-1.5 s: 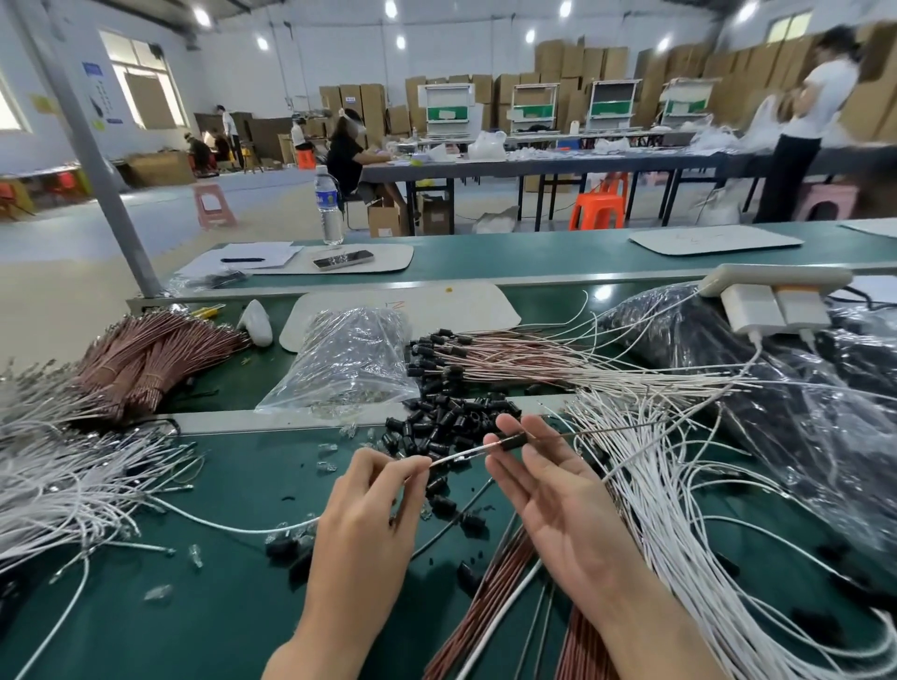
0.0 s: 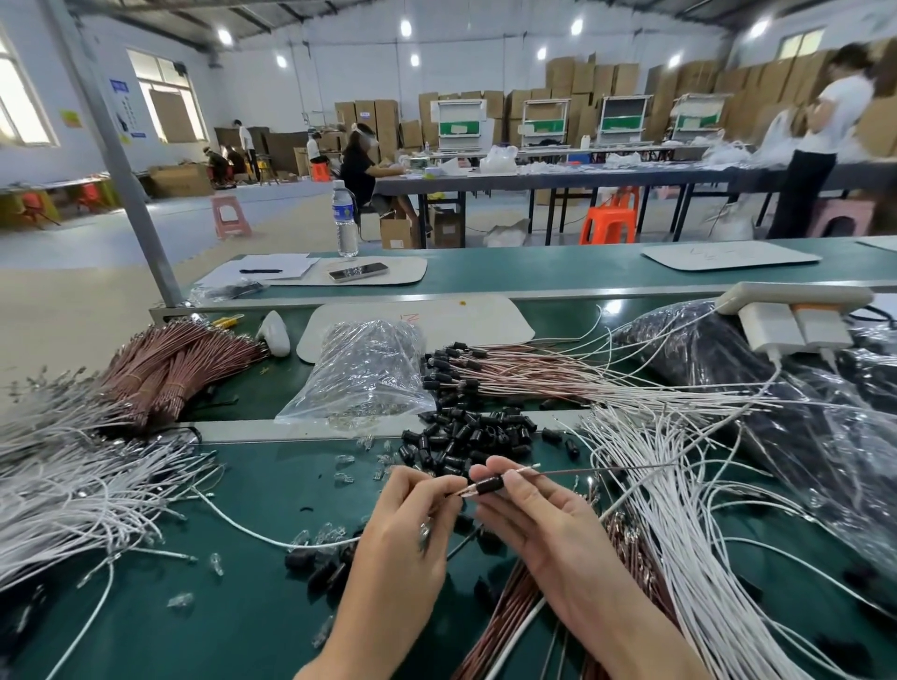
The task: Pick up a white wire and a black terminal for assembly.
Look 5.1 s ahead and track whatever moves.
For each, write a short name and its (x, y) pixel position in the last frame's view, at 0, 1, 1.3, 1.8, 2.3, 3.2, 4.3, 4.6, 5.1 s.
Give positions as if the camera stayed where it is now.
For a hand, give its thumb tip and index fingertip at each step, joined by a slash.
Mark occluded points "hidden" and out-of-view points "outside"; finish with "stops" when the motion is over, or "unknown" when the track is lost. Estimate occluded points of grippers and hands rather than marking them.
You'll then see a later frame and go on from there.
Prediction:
black terminal sleeve: (489, 485) (448, 484) (421, 474) (386, 465) (459, 482) (470, 498) (528, 480) (512, 487) (512, 488)
white wire: (350, 540) (434, 487) (474, 457) (530, 441) (567, 433) (561, 442) (593, 453) (591, 450) (590, 446)
brown wire: (554, 472) (523, 472) (500, 470) (479, 464) (528, 468) (531, 485) (565, 479) stops
left hand: (459, 503)/(467, 481) (431, 493)/(437, 473) (402, 486)/(407, 468) (370, 474)/(379, 468) (443, 490)/(451, 484) (453, 513)/(465, 498) (448, 496)/(460, 493) (453, 499)/(466, 499) (459, 507)/(469, 506)
right hand: (506, 477)/(482, 462) (583, 445)/(574, 428) (627, 436)/(615, 420) (698, 432)/(696, 416) (464, 491)/(449, 466) (486, 485)/(453, 478) (493, 492)/(498, 463) (477, 499)/(479, 472) (475, 497)/(481, 469)

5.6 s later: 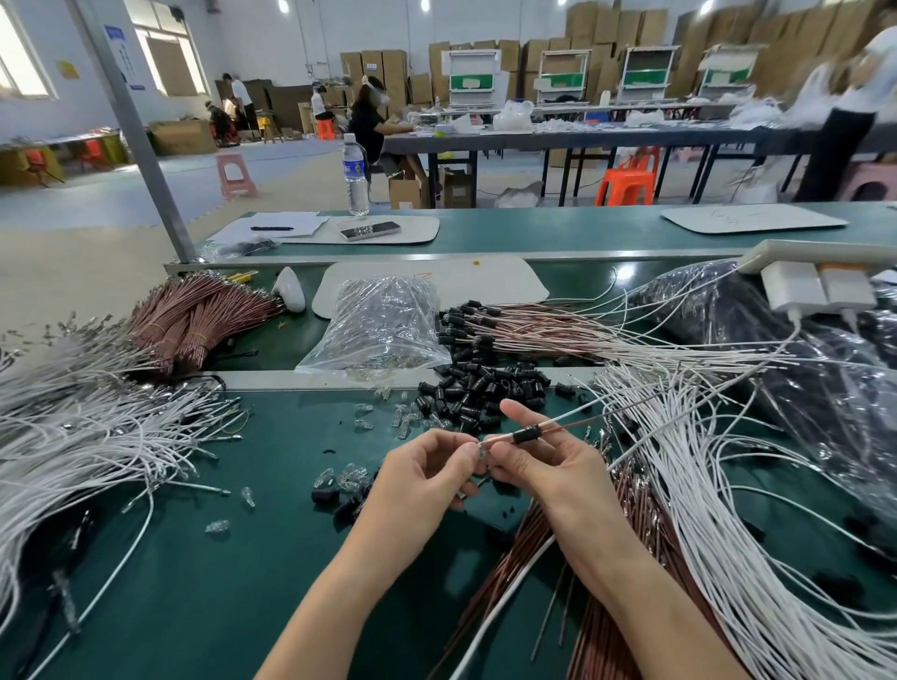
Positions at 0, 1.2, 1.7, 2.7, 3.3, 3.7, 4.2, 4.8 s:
black terminal sleeve: (526, 435) (532, 429) (549, 427) (543, 429) (537, 428) (541, 432) (538, 436) (529, 434)
white wire: (605, 398) (604, 397) (623, 413) (612, 421) (612, 420) (611, 418) (613, 416) (605, 405)
brown wire: (575, 423) (575, 420) (594, 427) (586, 429) (583, 427) (585, 430) (586, 435) (578, 434)
left hand: (471, 449)/(481, 451) (459, 433)/(464, 438) (426, 403)/(430, 401) (489, 439)/(487, 428) (478, 441)/(487, 422) (482, 441)/(488, 422) (480, 443)/(492, 423) (478, 453)/(486, 435)
right hand: (494, 448)/(498, 400) (492, 440)/(480, 434) (513, 430)/(497, 432) (503, 427)/(490, 428) (502, 430)/(490, 432) (503, 431)/(490, 435) (496, 435)/(480, 439) (491, 440)/(468, 442)

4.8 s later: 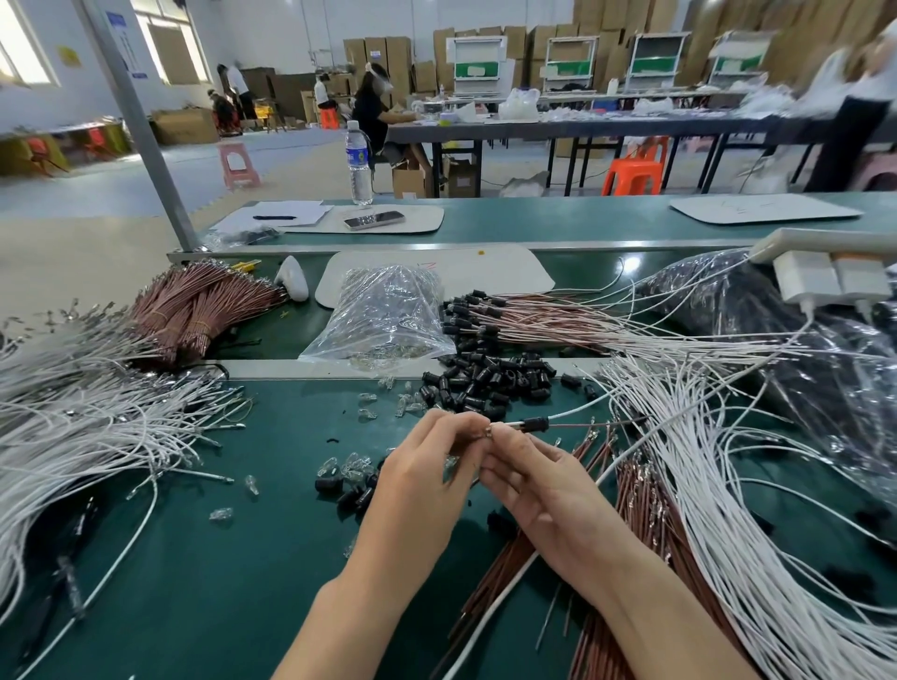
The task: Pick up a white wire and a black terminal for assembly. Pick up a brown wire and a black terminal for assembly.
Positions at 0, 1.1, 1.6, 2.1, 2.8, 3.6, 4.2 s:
black terminal sleeve: (534, 425) (493, 432) (462, 440) (450, 435) (445, 438) (270, 366) hidden
white wire: (612, 395) (594, 380) (597, 406) (592, 415) (587, 415) (458, 375) (623, 339)
brown wire: (584, 425) (565, 420) (557, 428) (553, 430) (548, 431) (401, 371) (558, 337)
left hand: (482, 443)/(491, 425) (479, 444)/(492, 423) (491, 441)/(485, 435) (471, 434)/(467, 440) (464, 434)/(458, 460) (290, 358)/(310, 367) (461, 336)/(459, 338)
right hand: (496, 430)/(472, 432) (505, 416)/(478, 428) (502, 421)/(485, 424) (504, 424)/(486, 430) (503, 425)/(481, 437) (559, 388)/(543, 369) (630, 336)/(618, 336)

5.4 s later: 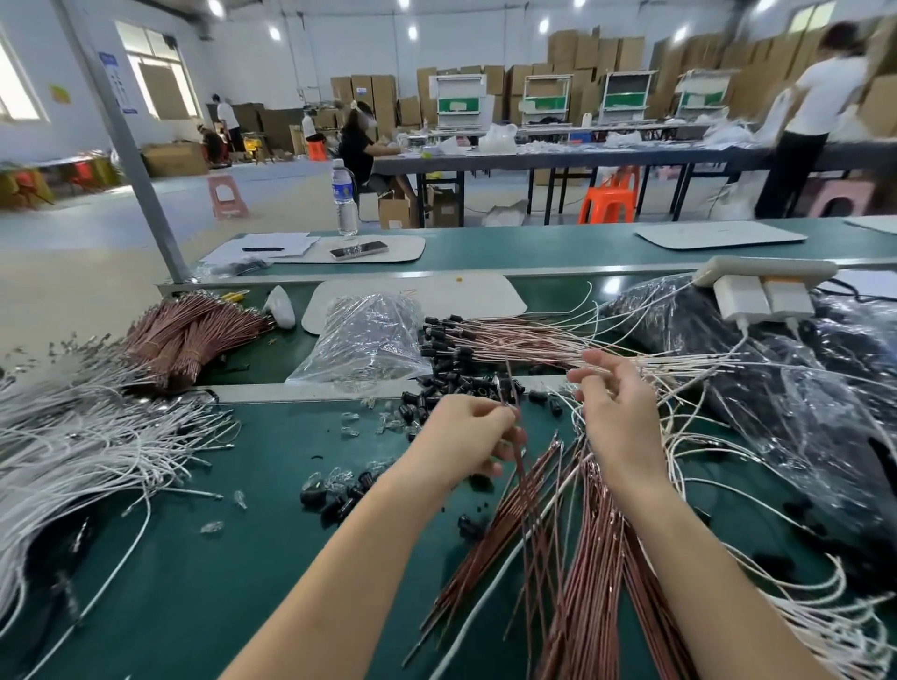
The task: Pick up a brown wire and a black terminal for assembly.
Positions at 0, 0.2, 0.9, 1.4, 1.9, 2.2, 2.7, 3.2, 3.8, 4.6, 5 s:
black terminal sleeve: hidden hidden hidden hidden (510, 403) (497, 409) (483, 415) (478, 416) (472, 420) (674, 338) (699, 390)
brown wire: (516, 456) (501, 453) (426, 405) (355, 416) (408, 421) (396, 419) (382, 421) (397, 417) (479, 419) (743, 352) (790, 396)
left hand: (509, 413)/(524, 424) (500, 416)/(509, 427) (391, 369)/(407, 387) (286, 423)/(297, 422) (334, 415)/(349, 416) (330, 415)/(342, 418) (312, 417)/(326, 423) (334, 413)/(348, 420) (413, 427)/(422, 434) (565, 407)/(546, 443) (585, 412)/(573, 428)
right hand: (590, 371)/(581, 352) (549, 382)/(539, 362) (533, 368)/(520, 351) (465, 420)/(464, 411) (514, 407)/(501, 398) (502, 414)/(499, 401) (490, 424)/(485, 407) (484, 426)/(481, 407) (479, 428)/(473, 408) (679, 343)/(680, 326) (703, 395)/(704, 375)

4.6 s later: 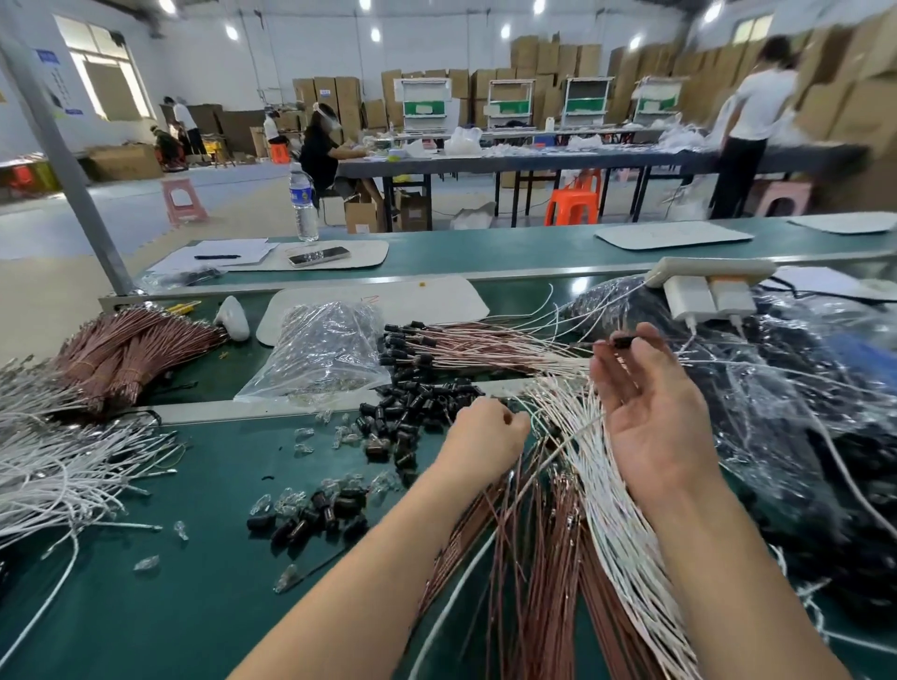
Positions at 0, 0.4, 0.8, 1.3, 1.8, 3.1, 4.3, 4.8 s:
black terminal sleeve: (622, 341) (648, 391) (615, 378) (511, 404) (511, 421) (473, 427) (434, 447) (443, 445)
brown wire: (687, 353) (731, 395) (695, 376) (567, 388) (557, 393) (528, 412) (495, 435) (488, 431)
white wire: hidden (565, 438) (442, 385) (326, 453) (317, 456) (290, 500) (290, 500) (306, 499)
left hand: (523, 412)/(505, 450) (544, 416)/(533, 432) (313, 315)/(329, 327) (303, 445)/(296, 419) (435, 430)/(432, 425) (419, 453)/(420, 443) (419, 452)/(424, 434) (428, 459)/(423, 465)
right hand: (627, 346)/(628, 329) (652, 396)/(653, 377) (620, 380)/(623, 361) (515, 407)/(512, 381) (518, 415)/(503, 402) (480, 425)/(466, 405) (445, 440)/(427, 425) (455, 432)/(446, 418)

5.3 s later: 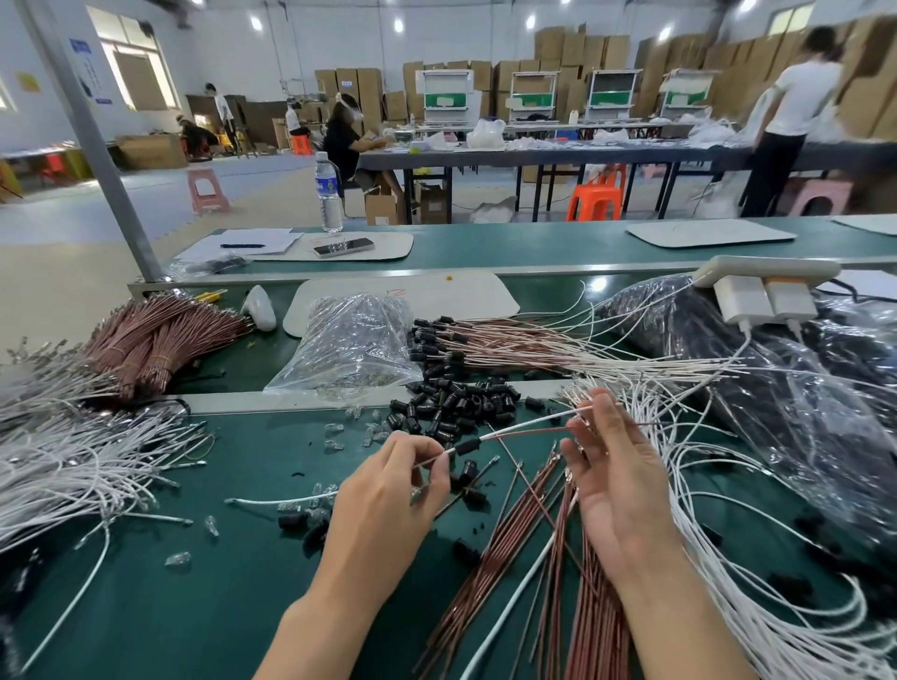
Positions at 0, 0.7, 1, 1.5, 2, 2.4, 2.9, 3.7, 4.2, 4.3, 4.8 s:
black terminal sleeve: (467, 446) (451, 364) (537, 423) (577, 412) (604, 408) (517, 433) (571, 422) (525, 434) (520, 438) stops
brown wire: (521, 432) (473, 352) (542, 421) (549, 424) (547, 424) (551, 420) (557, 427) (560, 424) stops
white wire: (418, 467) (473, 351) (542, 421) (570, 415) (606, 410) (598, 408) (610, 411) (592, 399) (588, 401) stops
left hand: (446, 459)/(441, 463) (385, 424)/(391, 423) (462, 461)/(456, 460) (469, 477)/(462, 479) (449, 474)/(446, 471) (477, 482)/(470, 480) (472, 484)/(468, 484) (479, 487)/(475, 494) (470, 473)/(468, 472) (467, 471)/(467, 472) (463, 462)/(470, 466)
right hand: (597, 407)/(585, 396) (591, 400)/(550, 399) (528, 421)/(509, 394) (565, 413)/(547, 402) (602, 403)/(580, 399) (496, 432)/(483, 422) (565, 412)/(548, 412) (509, 430)/(492, 430) (495, 443)/(491, 422) stops

